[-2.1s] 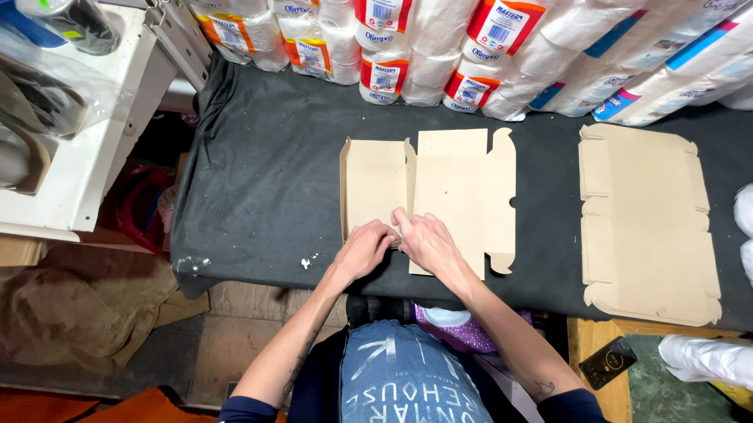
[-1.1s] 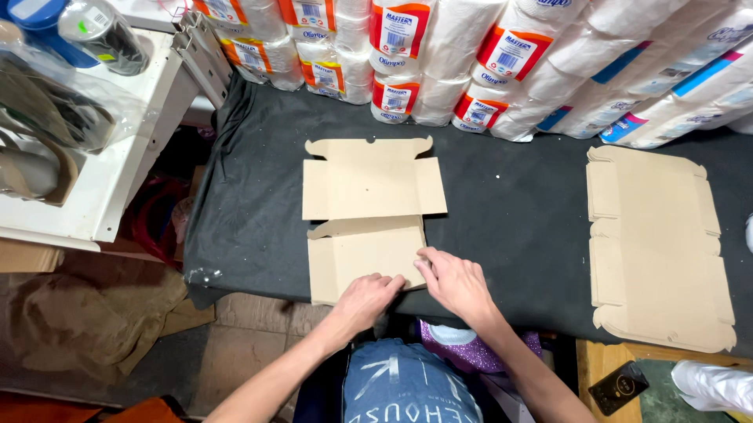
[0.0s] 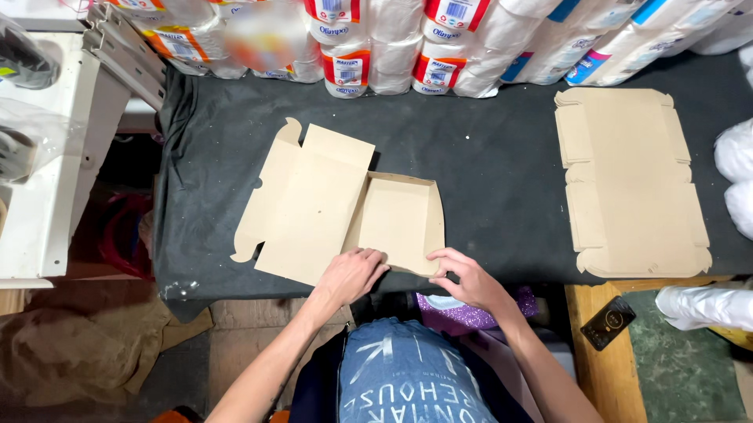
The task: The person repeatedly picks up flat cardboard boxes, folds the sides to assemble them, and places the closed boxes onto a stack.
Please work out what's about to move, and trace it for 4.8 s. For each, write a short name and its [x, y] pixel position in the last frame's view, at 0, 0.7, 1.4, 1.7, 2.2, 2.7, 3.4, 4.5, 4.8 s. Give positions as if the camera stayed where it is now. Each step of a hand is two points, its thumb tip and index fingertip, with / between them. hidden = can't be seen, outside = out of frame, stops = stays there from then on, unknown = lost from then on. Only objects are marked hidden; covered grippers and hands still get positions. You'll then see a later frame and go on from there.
left hand: [386, 268]/[378, 268] [391, 267]/[397, 265] [406, 260]/[400, 270] [401, 261]/[401, 262] [395, 269]/[392, 266] [349, 271]/[351, 267] [366, 261]/[364, 262] [359, 273]/[360, 260] [357, 267]/[354, 265]
right hand: [433, 282]/[442, 279] [424, 271]/[428, 268] [428, 271]/[437, 271] [427, 274]/[431, 272] [418, 270]/[425, 271] [384, 263]/[390, 267] [390, 267]/[392, 265] [387, 267]/[386, 262] [387, 266]/[388, 259]

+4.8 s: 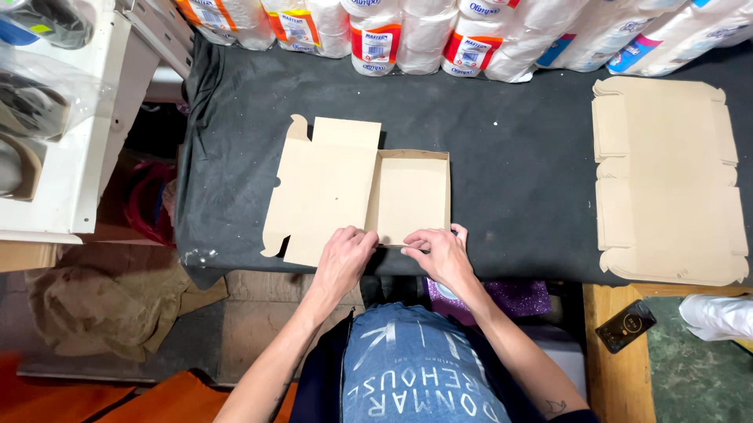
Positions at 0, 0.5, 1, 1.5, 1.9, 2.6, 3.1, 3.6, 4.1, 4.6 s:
brown cardboard clamshell box: [362, 196] [364, 195] [369, 199] [364, 202] [368, 194] [367, 196] [388, 201] [378, 193] [378, 188] [378, 187]
left hand: [373, 250]/[370, 248] [374, 245]/[375, 241] [382, 250]/[383, 244] [377, 252]/[390, 235] [379, 248]/[382, 240] [331, 268]/[339, 250] [351, 260]/[353, 257] [349, 253]/[349, 251] [309, 281]/[316, 254] [333, 247]/[335, 246]
right hand: [403, 252]/[405, 244] [404, 250]/[403, 243] [405, 252]/[405, 247] [405, 249]/[403, 247] [419, 253]/[412, 236] [439, 246]/[418, 236] [374, 260]/[365, 254] [377, 256]/[369, 248] [359, 245]/[352, 242] [356, 244]/[352, 241]

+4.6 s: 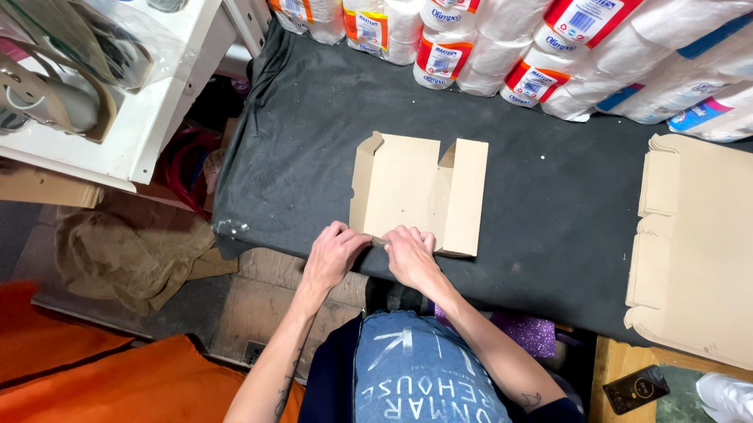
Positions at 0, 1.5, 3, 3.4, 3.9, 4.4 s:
brown cardboard clamshell box: [421, 195] [418, 197] [427, 183] [427, 180] [433, 180] [434, 178]
left hand: [366, 245]/[368, 243] [345, 243]/[354, 232] [426, 244]/[426, 241] [433, 233]/[430, 231] [445, 234]/[439, 244] [440, 237]/[436, 240]
right hand: [388, 246]/[383, 242] [404, 267]/[403, 272] [469, 262]/[472, 262] [464, 262]/[466, 262] [466, 248]/[467, 248] [452, 247]/[455, 230]

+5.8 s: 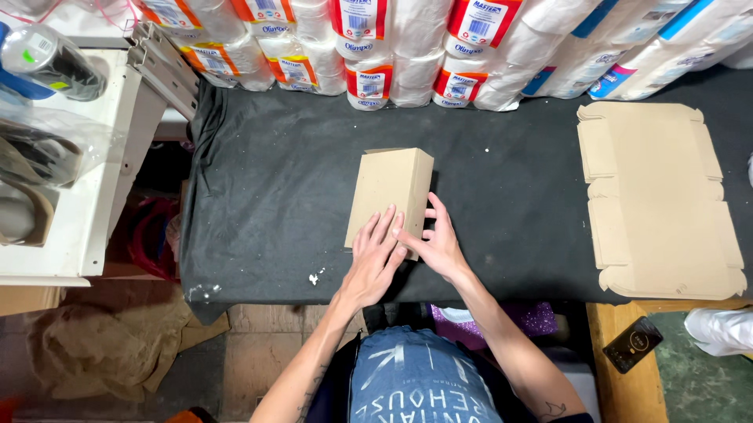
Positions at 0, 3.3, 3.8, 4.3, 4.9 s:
brown cardboard clamshell box: [658, 199] [636, 194] [627, 199] [637, 203] [662, 200]
right hand: [397, 234]/[433, 197] [715, 255]/outside [729, 260]/outside outside [682, 291]/[693, 286]

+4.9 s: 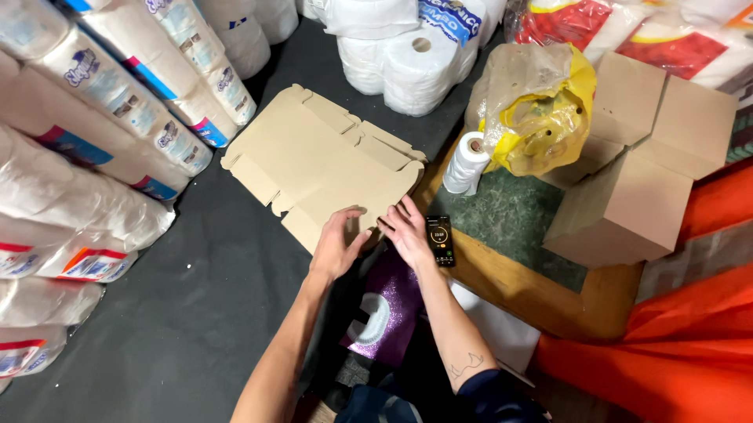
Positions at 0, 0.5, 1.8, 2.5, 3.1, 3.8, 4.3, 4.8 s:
brown cardboard clamshell box: [320, 170] [322, 163] [174, 315] outside outside outside [149, 421] outside
left hand: [368, 234]/[361, 215] [377, 223]/[359, 205] outside outside outside outside outside outside
right hand: [388, 210]/[398, 193] [379, 202]/[380, 191] [336, 224]/[349, 221] [242, 360]/[229, 329] outside outside outside outside

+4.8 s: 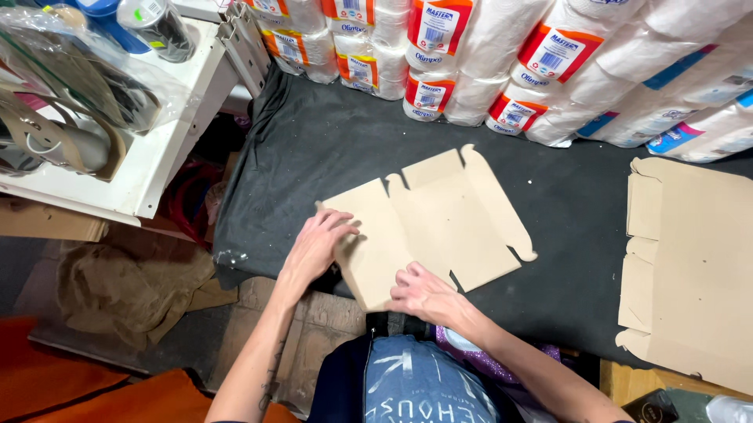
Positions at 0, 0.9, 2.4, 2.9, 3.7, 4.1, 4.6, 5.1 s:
brown cardboard clamshell box: [421, 227] [392, 224] [405, 216] [405, 211] [406, 213] [402, 211] [408, 208] [408, 208]
left hand: [336, 246]/[354, 235] [411, 293]/[406, 288] [368, 291]/[377, 257] [375, 251]/[374, 253] [383, 255]/[385, 260] [372, 264]/[367, 257] [336, 267]/[339, 263] [353, 265]/[352, 267]
right hand: [396, 300]/[397, 302] [466, 315]/[446, 301] [478, 281]/[475, 277] [414, 266]/[417, 266] [395, 258]/[382, 244] [387, 263]/[373, 234] [391, 270]/[381, 264] [380, 268]/[360, 248]

